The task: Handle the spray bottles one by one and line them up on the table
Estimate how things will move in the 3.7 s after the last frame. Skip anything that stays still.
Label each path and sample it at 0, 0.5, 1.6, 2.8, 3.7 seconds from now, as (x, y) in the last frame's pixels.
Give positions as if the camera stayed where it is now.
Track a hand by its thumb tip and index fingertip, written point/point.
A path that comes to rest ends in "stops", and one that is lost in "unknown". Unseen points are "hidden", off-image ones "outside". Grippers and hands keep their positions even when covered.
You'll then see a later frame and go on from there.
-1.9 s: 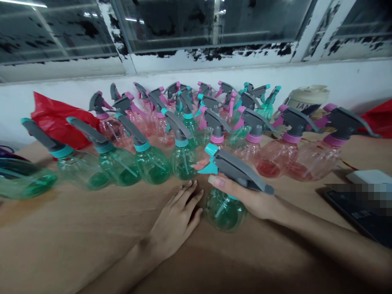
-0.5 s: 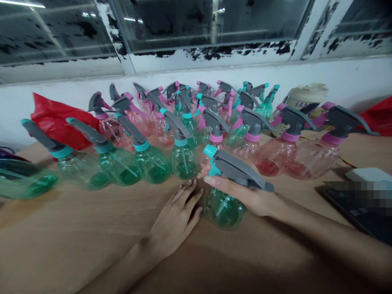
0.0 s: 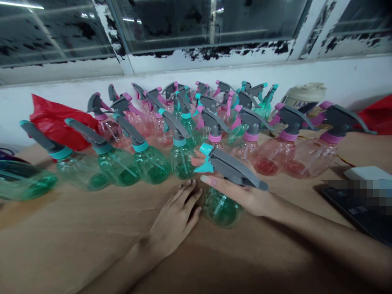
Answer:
green spray bottle: (222, 197) (223, 196) (71, 292) (37, 185) (36, 174)
green spray bottle: (74, 165) (74, 165) (74, 165) (81, 175) (81, 251)
left hand: (197, 207)/(203, 191) (197, 207)/(203, 192) outside/(97, 235) (50, 189)/(26, 172) (101, 273)/(88, 229)
right hand: (204, 181)/(191, 157) (203, 180)/(198, 172) outside/(11, 254) (36, 146)/(57, 148) outside/(44, 203)

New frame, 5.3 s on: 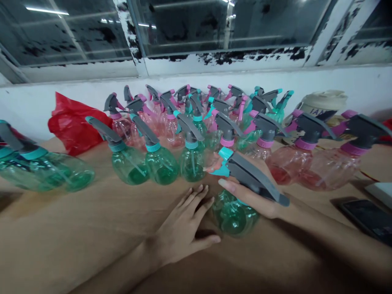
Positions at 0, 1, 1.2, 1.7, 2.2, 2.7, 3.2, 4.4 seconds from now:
right hand: (220, 183)/(213, 176) (220, 191)/(211, 167) (222, 190)/(212, 167) (221, 191)/(212, 174) unknown

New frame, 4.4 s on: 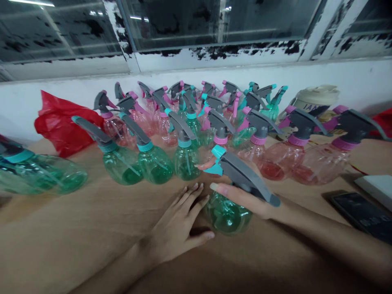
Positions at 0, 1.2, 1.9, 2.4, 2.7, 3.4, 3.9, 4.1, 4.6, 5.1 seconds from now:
green spray bottle: (230, 204) (232, 206) (230, 204) (230, 204) (233, 205) (231, 207) (215, 217) (195, 235) (79, 290) (53, 225)
green spray bottle: (118, 160) (118, 160) (118, 160) (118, 160) (118, 160) (118, 160) (118, 160) (118, 160) (118, 160) (68, 184)
left hand: (212, 234)/(211, 192) (212, 232)/(210, 192) (213, 232)/(211, 191) (213, 232)/(211, 193) (213, 232)/(211, 191) (213, 234)/(208, 193) (212, 246)/(205, 195) (201, 254)/(192, 198) outside/(96, 238) (62, 241)/(48, 216)
right hand: (213, 188)/(205, 174) (215, 184)/(214, 188) (213, 193)/(207, 175) (213, 187)/(208, 180) (212, 190)/(213, 186) (212, 192)/(208, 179) (200, 195)/(192, 171) (175, 209)/(168, 181) (16, 286)/(34, 237) outside/(27, 194)

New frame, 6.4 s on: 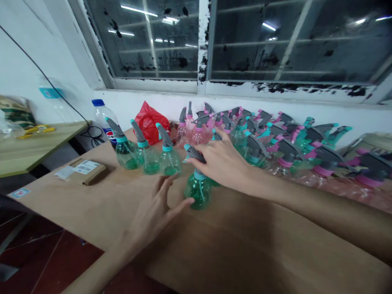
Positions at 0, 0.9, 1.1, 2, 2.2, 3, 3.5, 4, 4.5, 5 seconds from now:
green spray bottle: (198, 184) (271, 220) (271, 217) (282, 219) (281, 218) (282, 221) (283, 221) (285, 222) stops
left hand: (189, 199)/(178, 174) (312, 262)/(283, 204) (306, 257)/(280, 199) (274, 247)/(271, 197) (273, 247)/(273, 195) (274, 246)/(276, 197) unknown
right hand: (188, 159)/(196, 157) (295, 207)/(280, 183) (297, 195)/(286, 185) (301, 195)/(292, 188) (302, 192)/(302, 194) (298, 195)/(300, 198) (303, 195)/(292, 187) (303, 193)/(301, 196) (301, 199)/(292, 185) (302, 197)/(291, 184)

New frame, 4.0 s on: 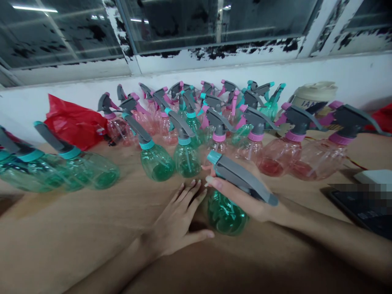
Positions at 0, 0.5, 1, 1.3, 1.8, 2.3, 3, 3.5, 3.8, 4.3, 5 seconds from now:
right hand: (210, 183)/(213, 185) (211, 190)/(200, 176) (212, 187)/(200, 175) (212, 190)/(203, 176) (209, 186)/(212, 186) (209, 186)/(205, 177) (211, 181)/(215, 187) (209, 186)/(206, 178) (209, 186)/(205, 176) (210, 181)/(215, 186) (207, 193)/(201, 175)

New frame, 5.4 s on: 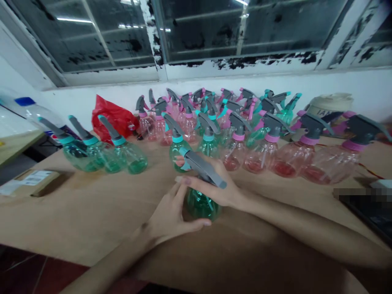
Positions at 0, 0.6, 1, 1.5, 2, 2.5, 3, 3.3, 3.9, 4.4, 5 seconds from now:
green spray bottle: (203, 197) (152, 203) (147, 164) (152, 153) stops
green spray bottle: (179, 149) (179, 149) (179, 154) (184, 153) (182, 165) (215, 199) (247, 197) (247, 198) (249, 196) (249, 196) (245, 195)
left hand: (210, 220)/(199, 175) (158, 210)/(151, 184) (152, 169)/(141, 156) (155, 155)/(145, 145) (158, 172)/(148, 154) (224, 222)/(209, 190) (266, 222)/(244, 182) (251, 221)/(238, 179) (227, 222)/(223, 180) (228, 220)/(224, 181) (227, 216)/(224, 180)
right hand: (180, 183)/(177, 166) (120, 211)/(122, 165) (162, 132)/(165, 132) (165, 130)/(179, 129) (163, 139)/(179, 140) (209, 203)/(219, 178) unknown

